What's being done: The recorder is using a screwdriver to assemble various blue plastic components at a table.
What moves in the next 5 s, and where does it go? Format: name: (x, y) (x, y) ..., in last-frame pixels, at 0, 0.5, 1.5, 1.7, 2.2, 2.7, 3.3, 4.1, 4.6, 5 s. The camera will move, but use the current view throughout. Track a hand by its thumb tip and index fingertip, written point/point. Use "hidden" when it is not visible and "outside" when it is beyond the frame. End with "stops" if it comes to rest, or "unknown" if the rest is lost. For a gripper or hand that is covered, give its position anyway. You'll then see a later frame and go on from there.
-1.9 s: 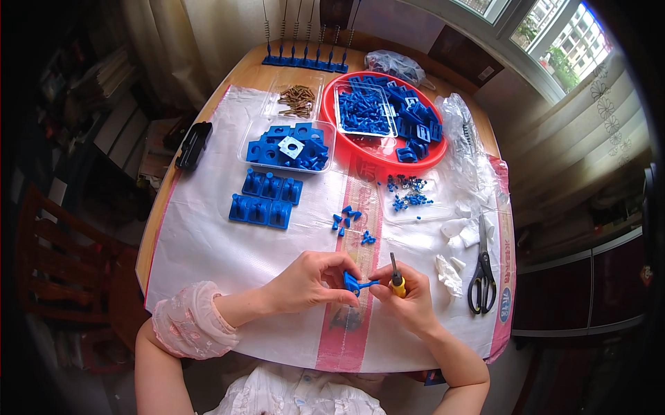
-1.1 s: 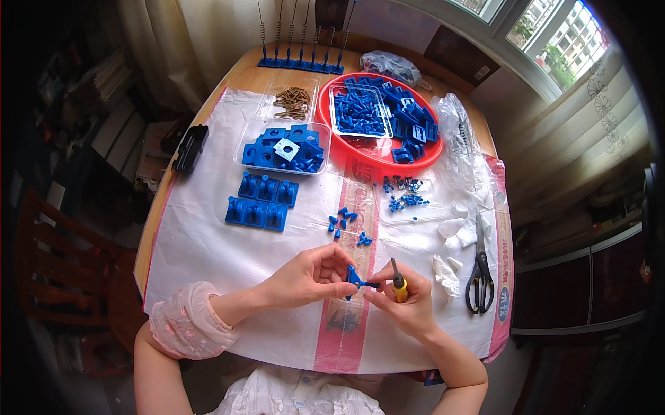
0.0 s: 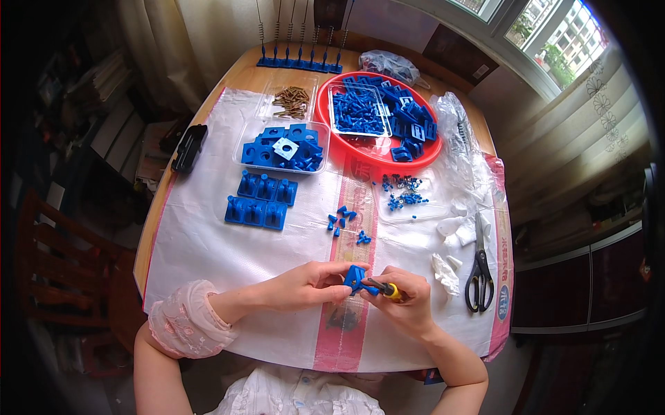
yellow-handled screwdriver: (389, 289) (384, 298) (373, 267) stops
blue plastic base with lever: (355, 279) (355, 283) (329, 240) (327, 240) (330, 239) (328, 245) stops
left hand: (349, 293)/(367, 274) (349, 299)/(369, 278) (321, 227)/(334, 230) (322, 226)/(334, 230) (326, 232)/(334, 230) (332, 243)/(335, 241) stops
right hand: (364, 295)/(365, 280) (367, 299)/(365, 284) (381, 276)/(373, 269) (383, 273)/(375, 268) (383, 279)/(385, 264) (378, 282)/(384, 269) (378, 277)/(377, 275) (376, 282)/(379, 270) stops

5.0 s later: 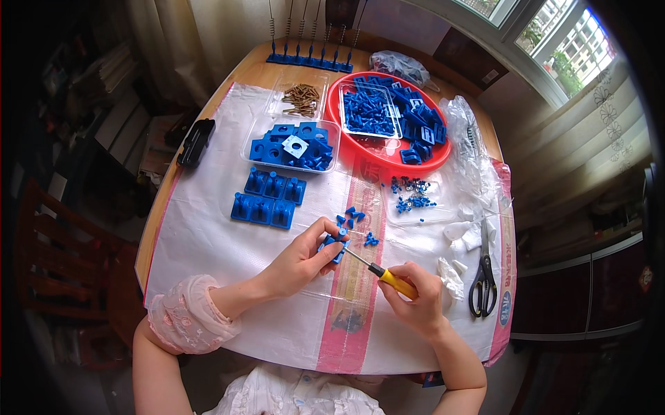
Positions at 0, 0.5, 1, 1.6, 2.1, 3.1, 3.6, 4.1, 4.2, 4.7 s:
left hand: (341, 247)/(341, 244) (343, 249)/(343, 244) (344, 261)/(351, 250) (346, 257)/(346, 249) (345, 255)/(345, 248) (344, 251)/(343, 246) (345, 257)/(345, 247) (344, 253)/(344, 247) stops

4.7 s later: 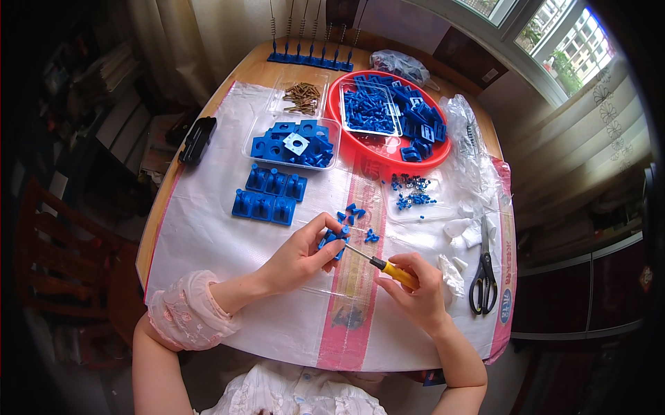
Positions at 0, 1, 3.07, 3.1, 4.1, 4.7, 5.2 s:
right hand: (384, 276)/(394, 264) (384, 280)/(399, 269) (390, 276)/(390, 267) (389, 275)/(390, 265) (387, 275)/(391, 263) (387, 282)/(385, 279) (389, 282)/(399, 270)

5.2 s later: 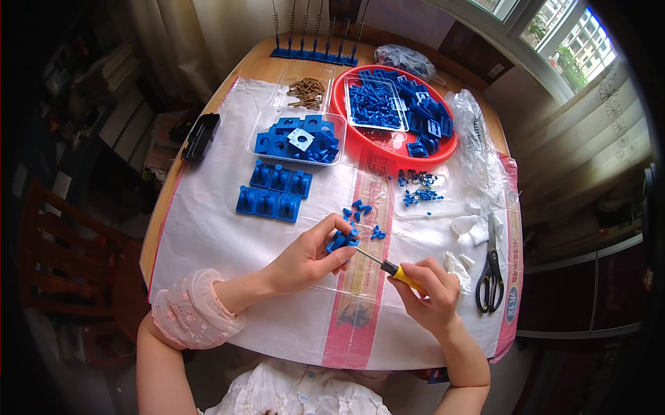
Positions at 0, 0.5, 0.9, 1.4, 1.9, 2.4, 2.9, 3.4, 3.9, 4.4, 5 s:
yellow-handled screwdriver: (393, 270) (391, 273) (393, 271) (391, 268) (391, 268) (391, 268) (389, 266) (389, 265) (387, 260) (386, 257) (383, 263)
left hand: (354, 253)/(356, 241) (356, 259)/(354, 245) (355, 262)/(354, 242) (355, 259)/(357, 238) (354, 259)/(356, 238) (354, 257)/(354, 236) (354, 256)/(352, 236) (354, 254)/(353, 235) (351, 249)/(349, 231) stops
right hand: (395, 280)/(405, 268) (387, 280)/(391, 271) (393, 278)/(405, 270) (390, 277)/(401, 265) (391, 276)/(398, 269) (389, 276)/(400, 270) (389, 275)/(396, 269) (386, 275)/(396, 266) (391, 273)/(398, 264) (395, 272)/(403, 263) (393, 272)/(389, 272)

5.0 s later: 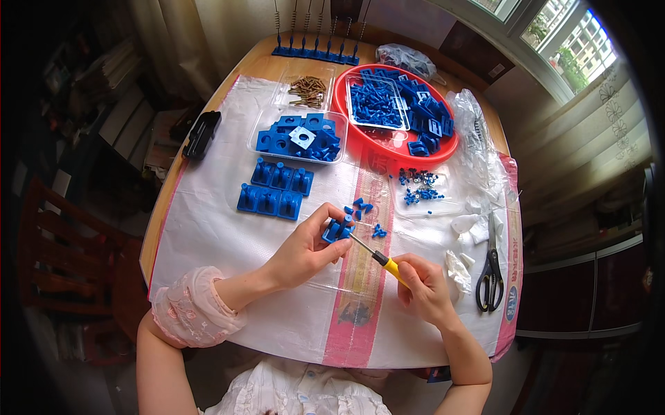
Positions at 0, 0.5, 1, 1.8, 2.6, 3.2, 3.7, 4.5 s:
yellow-handled screwdriver: (383, 261) (388, 255) (385, 257) (385, 254) (388, 256) (388, 258) (400, 252) (395, 252)
blue plastic base with lever: (337, 231) (336, 231) (336, 230) (336, 228) (337, 231) (337, 231) (337, 217) (322, 205)
right hand: (394, 270)/(390, 270) (395, 272)/(407, 262) (398, 265)/(394, 269) (395, 270)/(399, 262) (395, 270)/(402, 256) (395, 269)/(396, 266) (406, 260)/(403, 260) (401, 263)/(398, 262)

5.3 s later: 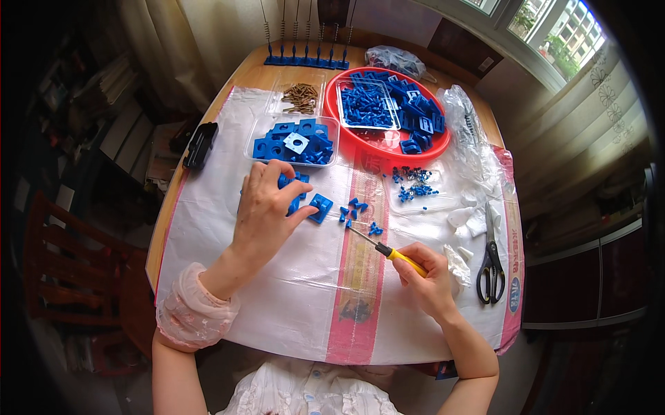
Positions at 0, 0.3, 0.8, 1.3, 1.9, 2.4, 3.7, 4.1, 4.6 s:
blue plastic base with lever: hidden (289, 209) (301, 211) (350, 249) (340, 231) (344, 233) (342, 238) stops
left hand: (309, 208)/(306, 191) (284, 210)/(281, 193) (302, 201)/(299, 197) (346, 238)/(354, 234) (338, 230)/(343, 219) (338, 229)/(343, 220) (344, 237)/(354, 230) stops
right hand: (394, 261)/(393, 261) (394, 261)/(393, 260) (394, 262)/(393, 261) (399, 262)/(405, 253) (394, 266)/(401, 255) (396, 264)/(403, 251) (393, 265)/(404, 258) stops

